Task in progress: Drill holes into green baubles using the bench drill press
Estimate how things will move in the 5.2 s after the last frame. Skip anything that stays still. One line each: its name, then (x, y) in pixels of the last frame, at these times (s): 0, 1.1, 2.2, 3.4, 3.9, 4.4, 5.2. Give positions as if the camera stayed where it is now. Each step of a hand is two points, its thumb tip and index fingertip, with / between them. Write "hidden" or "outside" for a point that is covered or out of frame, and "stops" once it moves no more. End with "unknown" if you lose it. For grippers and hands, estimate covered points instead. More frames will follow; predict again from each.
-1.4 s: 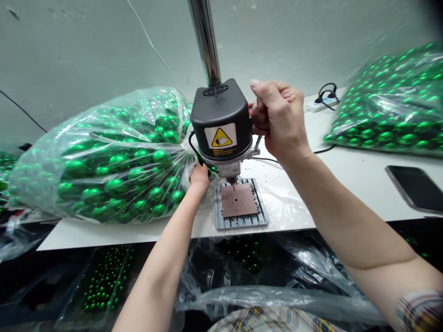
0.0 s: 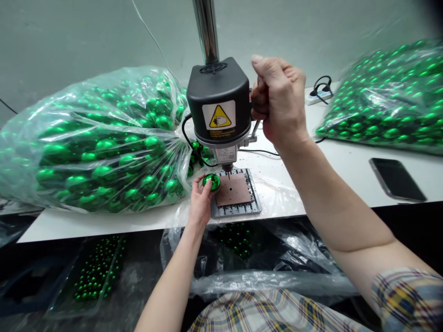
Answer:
shiny green bauble: (212, 183) (232, 185) (232, 185) (245, 265) hidden hidden hidden
left hand: (211, 179)/(205, 176) (237, 190)/(226, 179) (237, 192)/(228, 178) (219, 197)/(224, 191) unknown
right hand: (247, 46)/(269, 87) (257, 29)/(269, 86) unknown

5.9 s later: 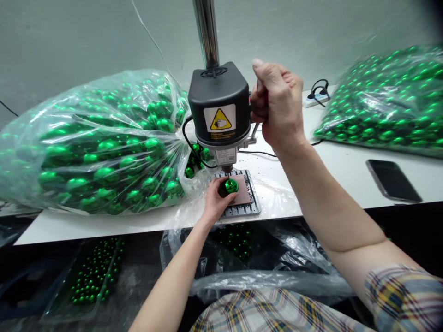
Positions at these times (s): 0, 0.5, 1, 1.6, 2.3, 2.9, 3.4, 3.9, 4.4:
drill press metal feed lever: (258, 125) (256, 140) (256, 133) (256, 127) stops
shiny green bauble: (231, 186) (231, 186) (231, 186) (228, 195) hidden hidden hidden hidden hidden
shiny green bauble: hidden hidden hidden hidden hidden (212, 185) (228, 187) (228, 188) (231, 186)
left hand: (237, 194)/(229, 179) (237, 193)/(228, 178) (237, 193)/(228, 178) (238, 203)/(227, 192) (207, 168)/(204, 159) (213, 185)/(206, 176) (234, 192)/(226, 179) (233, 193)/(225, 179) (238, 193)/(229, 177)
right hand: (253, 48)/(267, 93) (267, 98)/(275, 142) unknown

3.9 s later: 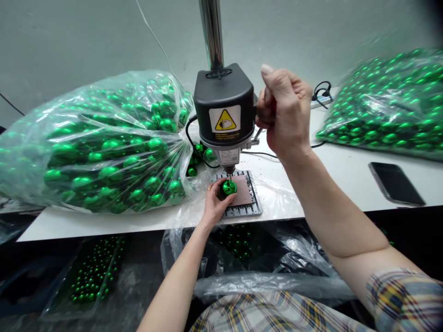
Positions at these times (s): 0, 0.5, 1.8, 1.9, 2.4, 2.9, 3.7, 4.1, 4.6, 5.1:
drill press metal feed lever: (261, 128) (260, 129) (261, 149) (261, 149) (261, 134) (260, 129) stops
shiny green bauble: hidden hidden hidden hidden hidden hidden (211, 184) (218, 181) (228, 184) (232, 186)
left hand: (235, 193)/(226, 179) (239, 193)/(230, 177) (239, 194)/(229, 180) (240, 194)/(230, 180) (239, 194)/(228, 182) (201, 169)/(204, 170) (203, 182)/(207, 177) (217, 180)/(211, 173) (233, 190)/(224, 176) (239, 193)/(230, 178)
right hand: (267, 63)/(273, 100) (281, 48)/(277, 103) (266, 154)/(281, 176) (265, 159)/(283, 179) (269, 86)/(274, 130) (269, 54)/(272, 103) (267, 59)/(271, 104) (279, 51)/(274, 101) (273, 49)/(275, 101) (271, 57)/(276, 104)

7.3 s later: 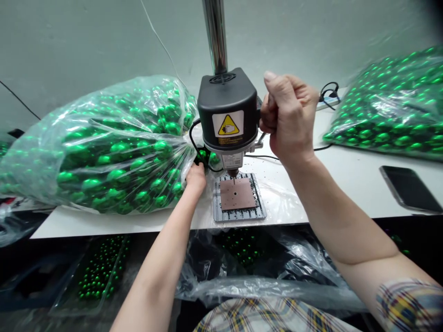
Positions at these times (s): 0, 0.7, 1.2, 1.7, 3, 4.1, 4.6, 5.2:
shiny green bauble: hidden (222, 186) (231, 187) (236, 189) (234, 199) hidden hidden hidden
shiny green bauble: hidden hidden hidden hidden hidden (215, 187) (214, 190) (219, 198)
right hand: (271, 62)/(278, 110) (275, 60)/(280, 108) (281, 55)/(282, 106) (272, 67)/(282, 112) (266, 54)/(275, 104) (269, 57)/(278, 105) (268, 58)/(279, 104) (265, 61)/(280, 104)

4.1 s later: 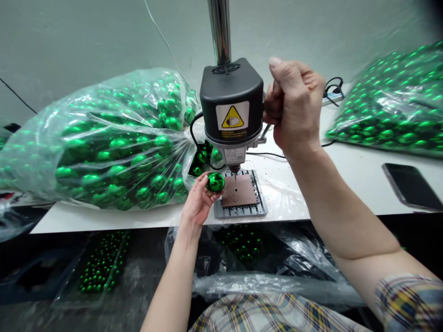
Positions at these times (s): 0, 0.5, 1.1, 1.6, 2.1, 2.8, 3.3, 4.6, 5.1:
drill press metal feed lever: (267, 126) (268, 127) (269, 128) (270, 126) (271, 125) (269, 134) (271, 143) (267, 126) (268, 125)
shiny green bauble: (215, 183) (215, 186) (220, 194) (227, 187) (235, 187) (237, 186) (237, 185) hidden hidden
left hand: (209, 177)/(208, 173) (208, 181)/(217, 182) (220, 190)/(217, 186) (235, 194)/(223, 178) (241, 193)/(235, 176) stops
right hand: (278, 41)/(284, 96) (277, 42)/(285, 96) (274, 46)/(286, 96) (271, 49)/(288, 93) (272, 52)/(289, 93) (278, 69)/(289, 116) (280, 137)/(293, 165) (270, 45)/(279, 93) (274, 38)/(282, 93)

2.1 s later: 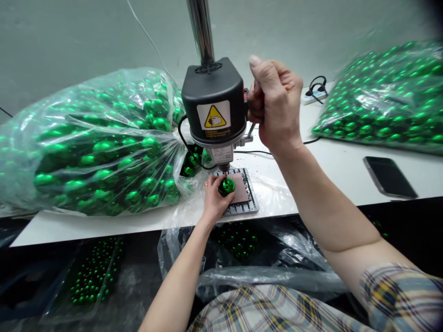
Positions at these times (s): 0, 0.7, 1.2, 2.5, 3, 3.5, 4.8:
drill press metal feed lever: (253, 125) (251, 133) (255, 142) (251, 125) stops
shiny green bauble: hidden hidden hidden hidden (194, 176) (213, 184) (269, 173)
right hand: (247, 53)/(268, 93) (254, 70)/(269, 115) (261, 136)/(277, 163) (247, 46)/(260, 93) (249, 40)/(263, 93) (253, 32)/(263, 93) (245, 45)/(265, 89)

